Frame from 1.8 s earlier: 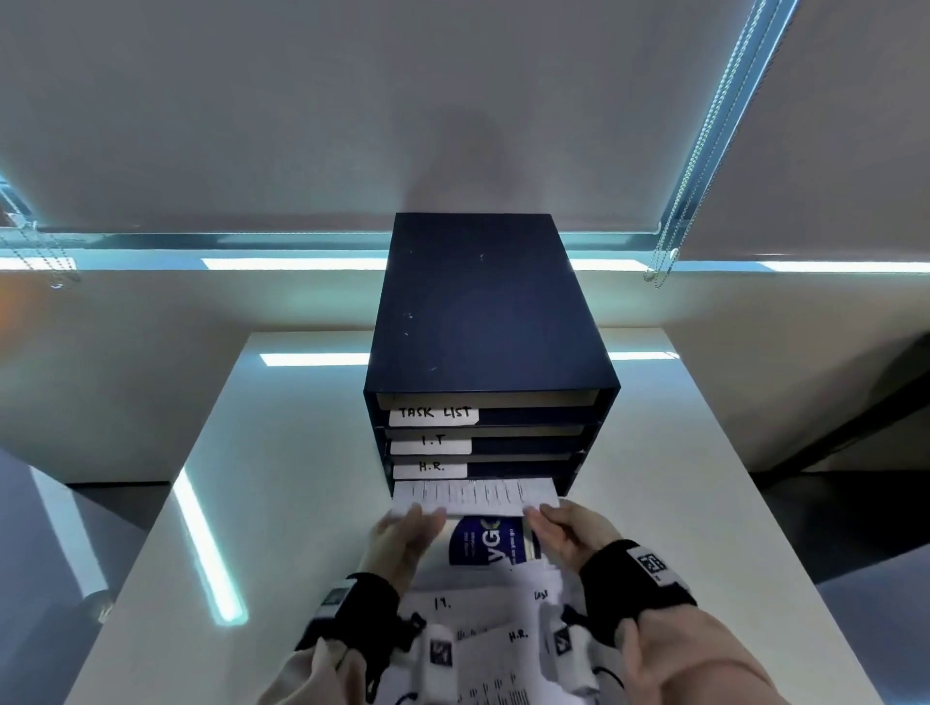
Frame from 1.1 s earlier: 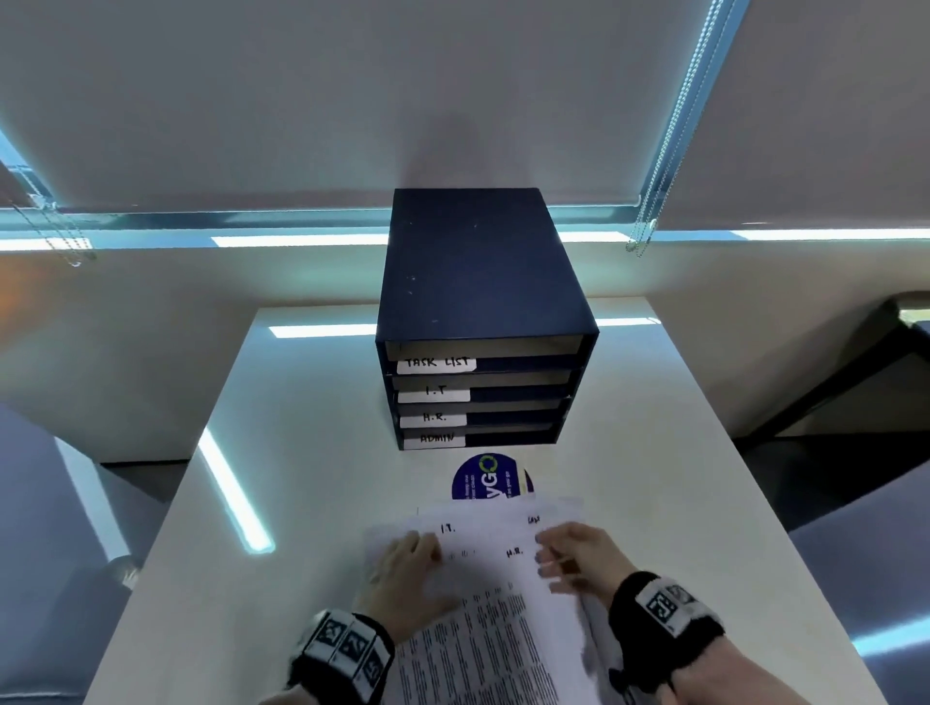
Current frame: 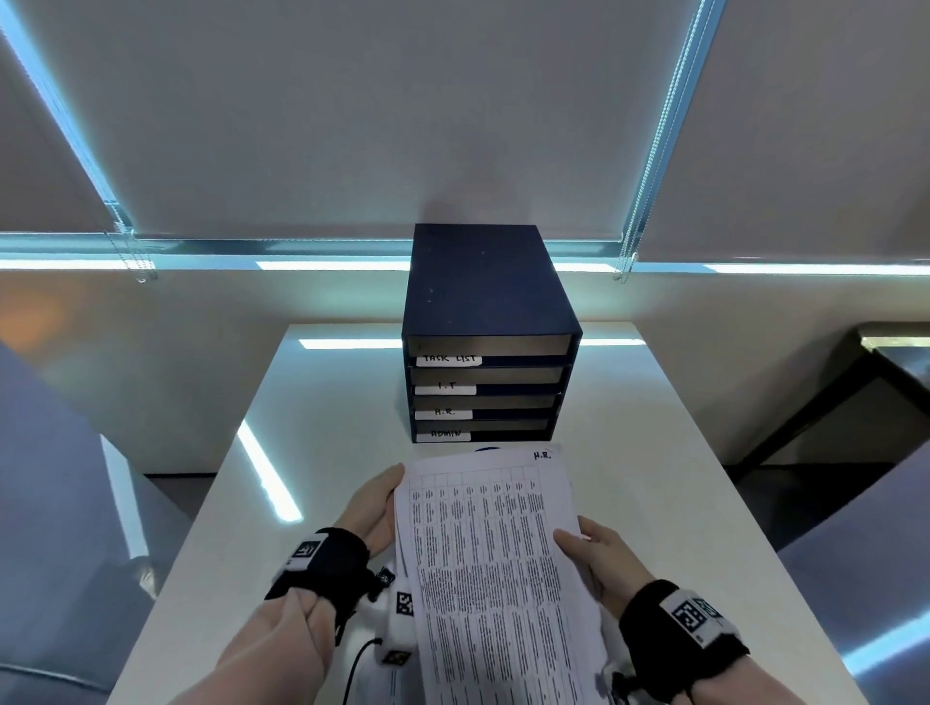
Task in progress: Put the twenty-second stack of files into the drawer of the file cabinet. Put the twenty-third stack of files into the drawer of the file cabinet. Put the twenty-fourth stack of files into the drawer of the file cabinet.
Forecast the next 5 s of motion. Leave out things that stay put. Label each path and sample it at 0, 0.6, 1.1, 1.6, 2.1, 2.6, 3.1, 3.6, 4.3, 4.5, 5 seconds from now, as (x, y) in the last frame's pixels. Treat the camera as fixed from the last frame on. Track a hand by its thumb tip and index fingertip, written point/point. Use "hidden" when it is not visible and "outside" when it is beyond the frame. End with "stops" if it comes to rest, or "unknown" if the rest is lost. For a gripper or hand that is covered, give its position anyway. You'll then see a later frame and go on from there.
paper stack marked H.R.: (497, 584) (497, 489) (486, 428) hidden hidden hidden hidden hidden hidden hidden hidden
paper stack marked I.T.: (472, 588) (472, 588) (472, 588) (472, 588) (469, 601) (460, 578) (486, 560) (496, 490) (482, 419) hidden hidden
left hand: (401, 470)/(427, 478) (434, 483)/(447, 485) (438, 440)/(438, 445) (455, 436)/(457, 436) (446, 539)/(426, 487) (436, 463)/(439, 460) (411, 423)/(434, 426) (432, 420)/(443, 428) (437, 421)/(441, 424) (447, 392)/(447, 386) (454, 514)/(441, 491)
right hand: (553, 534)/(557, 516) (551, 492)/(562, 480) (539, 450)/(559, 446) (518, 421)/(514, 411) (528, 586)/(537, 573) (516, 562)/(536, 552) (547, 563)/(534, 539) (566, 500)/(556, 484) (534, 402)/(532, 402) (527, 385)/(530, 376) (547, 495)/(540, 495)

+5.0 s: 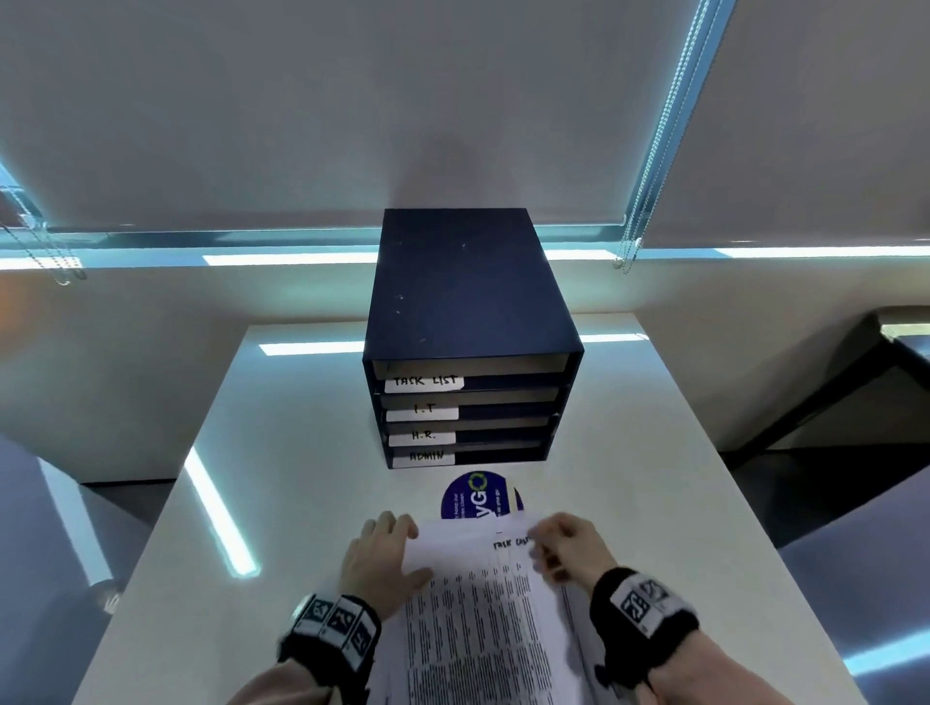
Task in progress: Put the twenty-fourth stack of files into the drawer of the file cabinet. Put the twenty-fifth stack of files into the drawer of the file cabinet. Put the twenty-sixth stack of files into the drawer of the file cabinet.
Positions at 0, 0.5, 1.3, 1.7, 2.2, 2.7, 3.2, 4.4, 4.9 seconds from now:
paper stack marked Task List: (477, 628) (481, 640) (482, 592) (485, 476) (469, 403) hidden hidden hidden hidden
paper stack marked Admin: hidden hidden hidden (469, 673) (469, 673) (469, 673) (467, 698) (480, 688) (489, 579)
left hand: (434, 566)/(419, 535) (434, 569)/(433, 575) (372, 497)/(390, 495) (402, 415)/(415, 418) (399, 422)/(406, 415) (416, 370)/(423, 358) (420, 591)/(408, 549) (386, 545)/(414, 538) (403, 501)/(409, 506)
right hand: (543, 539)/(535, 541) (553, 627)/(572, 574) (548, 621)/(539, 582) (573, 532)/(562, 504) (533, 400)/(532, 398) (506, 378)/(493, 365) (548, 658)/(554, 637) (560, 526)/(564, 526) (555, 583)/(543, 567)

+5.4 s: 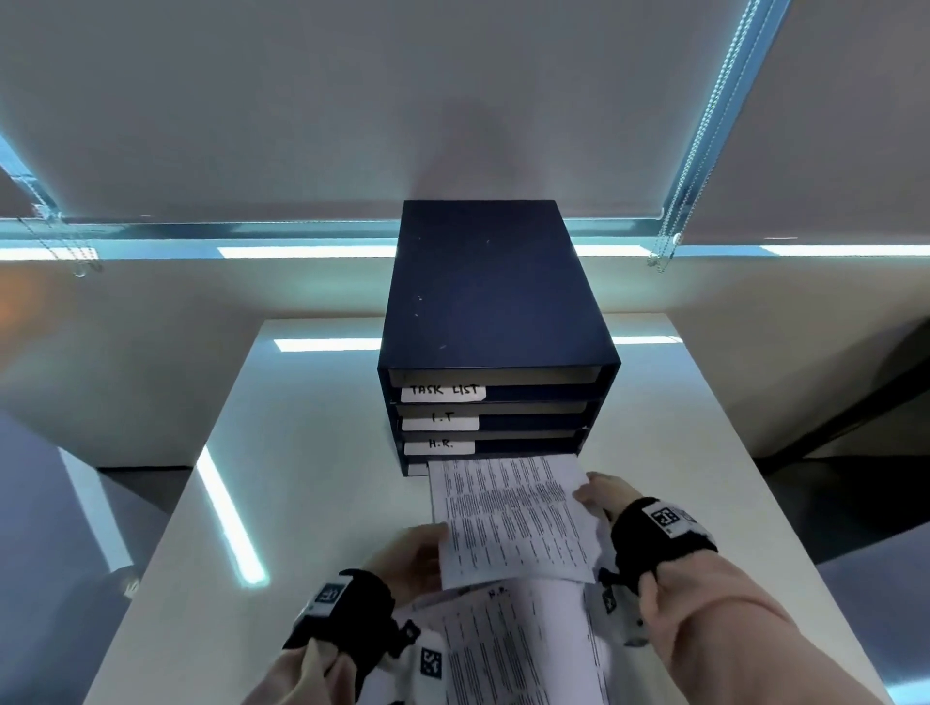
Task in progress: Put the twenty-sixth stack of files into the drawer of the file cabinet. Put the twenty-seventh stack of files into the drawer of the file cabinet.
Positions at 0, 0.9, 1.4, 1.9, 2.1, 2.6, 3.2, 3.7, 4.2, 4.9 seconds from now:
paper stack marked H.R.: (501, 647) (501, 647) (491, 687) (502, 613) (502, 618) (488, 604) (494, 481) hidden hidden hidden
paper stack marked I.T.: hidden hidden hidden hidden hidden hidden (483, 643) (483, 643) outside (498, 621)
left hand: (453, 535)/(459, 547) (438, 468)/(442, 464) (448, 638)/(449, 629) (410, 491)/(410, 481) (385, 501)/(412, 501) (394, 491)/(390, 491) (430, 491)/(444, 498) (447, 453)/(441, 434) (432, 627)/(422, 587) (391, 519)/(428, 523)
right hand: (572, 493)/(576, 482) (530, 473)/(524, 459) (551, 634)/(551, 605) (561, 629)/(558, 604) (564, 631)/(552, 614) (579, 671)/(566, 654) (567, 467)/(555, 457) (511, 438)/(513, 428) (548, 649)/(553, 633) (577, 628)/(576, 583)

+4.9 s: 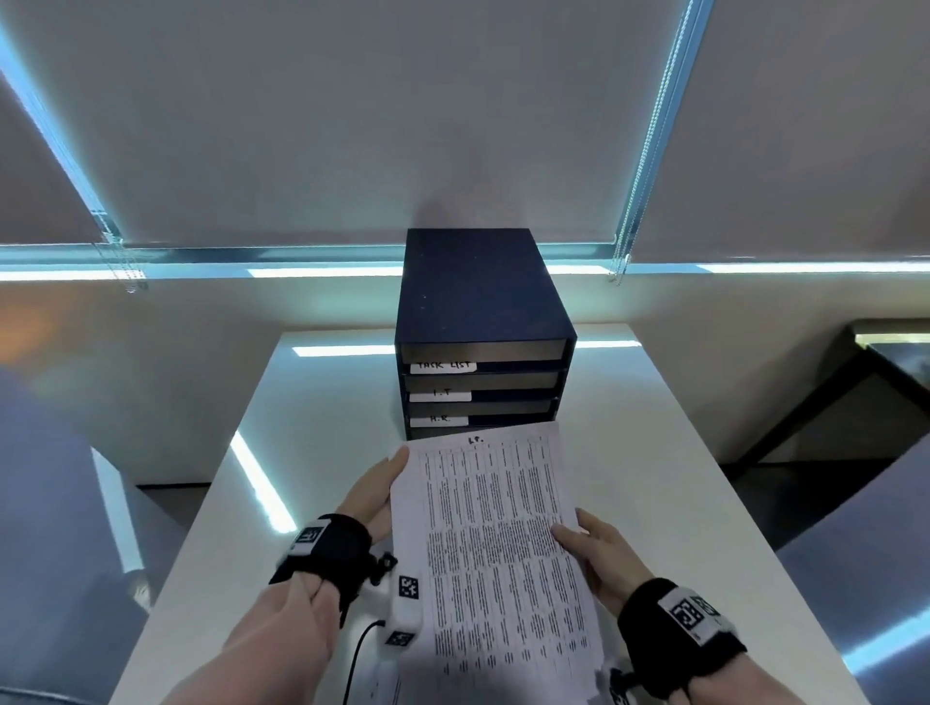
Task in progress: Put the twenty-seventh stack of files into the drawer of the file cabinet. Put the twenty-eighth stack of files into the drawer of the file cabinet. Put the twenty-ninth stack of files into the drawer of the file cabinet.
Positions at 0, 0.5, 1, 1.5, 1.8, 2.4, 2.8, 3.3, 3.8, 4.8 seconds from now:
paper stack marked I.T.: (491, 549) (492, 527) (495, 451) (475, 402) hidden hidden hidden hidden hidden hidden
paper stack marked Task List: hidden hidden (493, 590) (493, 590) (493, 590) (491, 607) (488, 618) (486, 546) (488, 522) (475, 376)
left hand: (407, 452)/(435, 460) (399, 436)/(419, 445) (434, 422)/(446, 435) (430, 394)/(426, 397) (439, 388)/(442, 387) (438, 540)/(436, 507) (417, 562)/(419, 533) (438, 433)/(438, 441) (408, 405)/(429, 403) (439, 369)/(442, 370)
right hand: (550, 531)/(550, 508) (546, 535)/(544, 518) (553, 442)/(547, 426) (524, 401)/(529, 397) (502, 386)/(497, 381) (550, 579)/(553, 565) (548, 591)/(558, 570) (529, 535)/(524, 528) (547, 533)/(534, 510) (529, 372)/(532, 368)

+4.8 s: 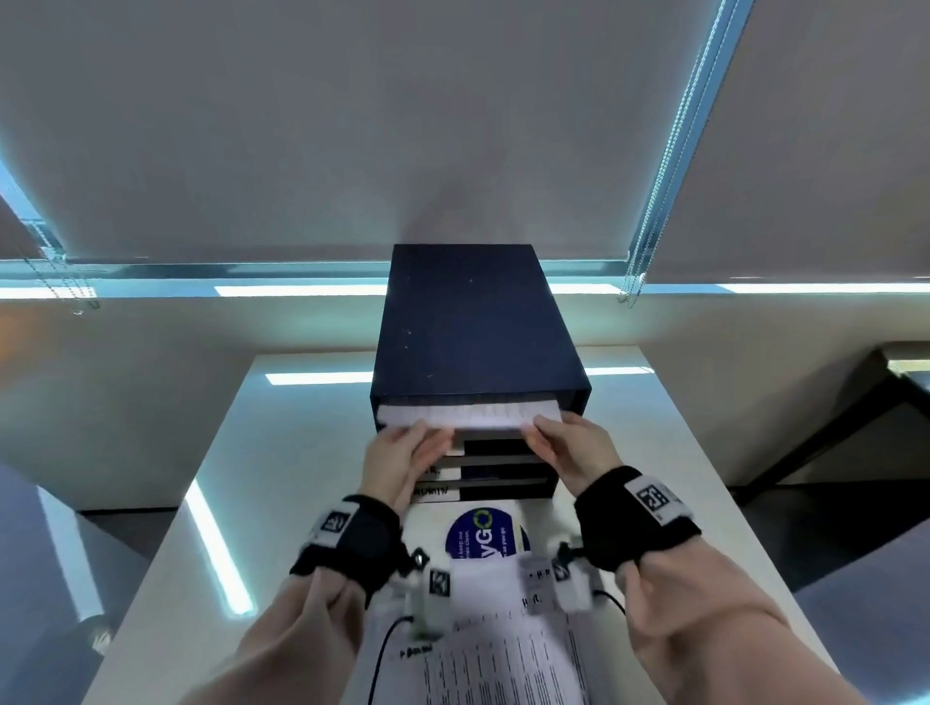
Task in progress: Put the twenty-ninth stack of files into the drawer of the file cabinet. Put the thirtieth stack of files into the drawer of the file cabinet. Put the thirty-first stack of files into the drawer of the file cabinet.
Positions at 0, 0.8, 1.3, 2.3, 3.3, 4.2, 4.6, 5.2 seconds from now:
paper stack marked Admin: (487, 666) outside outside (478, 687) (471, 486) hidden hidden hidden
paper stack marked H.R.: hidden hidden hidden hidden (487, 653) outside (486, 679) (488, 642)
left hand: (424, 426)/(429, 425) (419, 626)/(409, 575) (451, 650)/(430, 653) (411, 517)/(394, 535) (422, 499)/(425, 503) (439, 649)/(445, 636) (416, 539)/(426, 522) (381, 521)/(403, 516)
right hand: (533, 428)/(536, 423) (551, 691)/(553, 657) (550, 674)/(568, 634) (541, 676)/(554, 623) (523, 509)/(532, 490) (561, 671)/(567, 637) (554, 633)/(559, 614) (552, 653)/(550, 602)

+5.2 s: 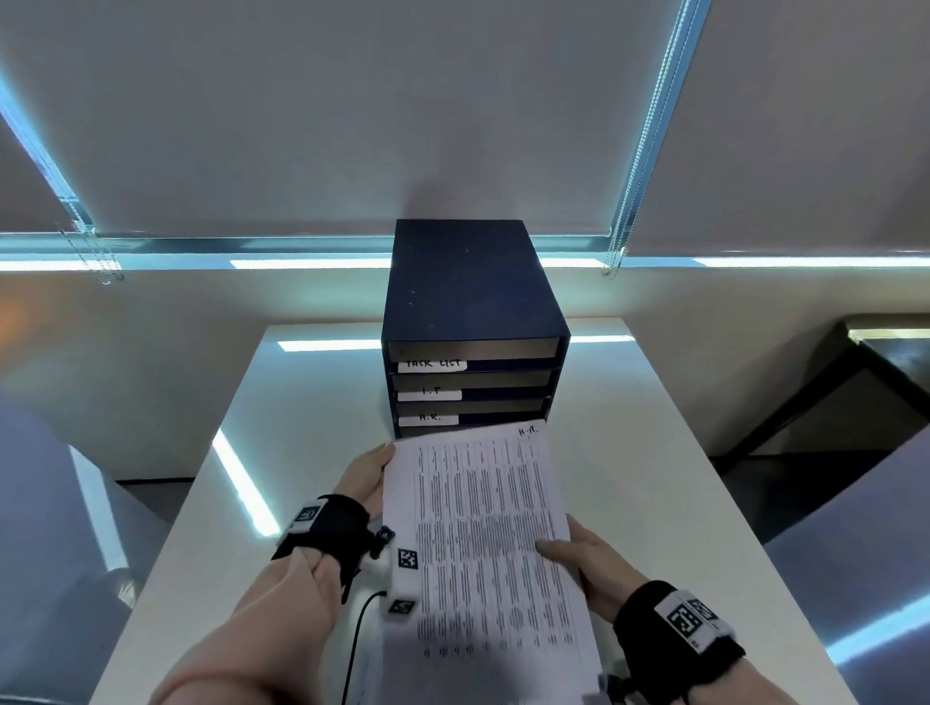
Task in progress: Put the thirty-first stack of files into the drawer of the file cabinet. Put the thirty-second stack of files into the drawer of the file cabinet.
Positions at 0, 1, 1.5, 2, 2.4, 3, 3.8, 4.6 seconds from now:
paper stack marked H.R.: (482, 545) (470, 438) hidden hidden hidden hidden hidden hidden
paper stack marked I.T.: hidden (462, 576) (462, 576) (468, 613) (473, 585) (481, 528) (478, 411) hidden
left hand: (391, 448)/(410, 447) (422, 446)/(423, 453) (456, 492)/(441, 489) (439, 531)/(443, 528) (398, 464)/(416, 470) (402, 441)/(414, 447) (427, 417)/(433, 421) (410, 573)/(387, 536)
right hand: (535, 544)/(535, 513) (520, 447)/(531, 446) (510, 452)/(500, 452) (531, 584)/(543, 568) (533, 576)/(523, 558) (551, 555)/(542, 532) (529, 430)/(538, 417) (537, 580)/(531, 572)

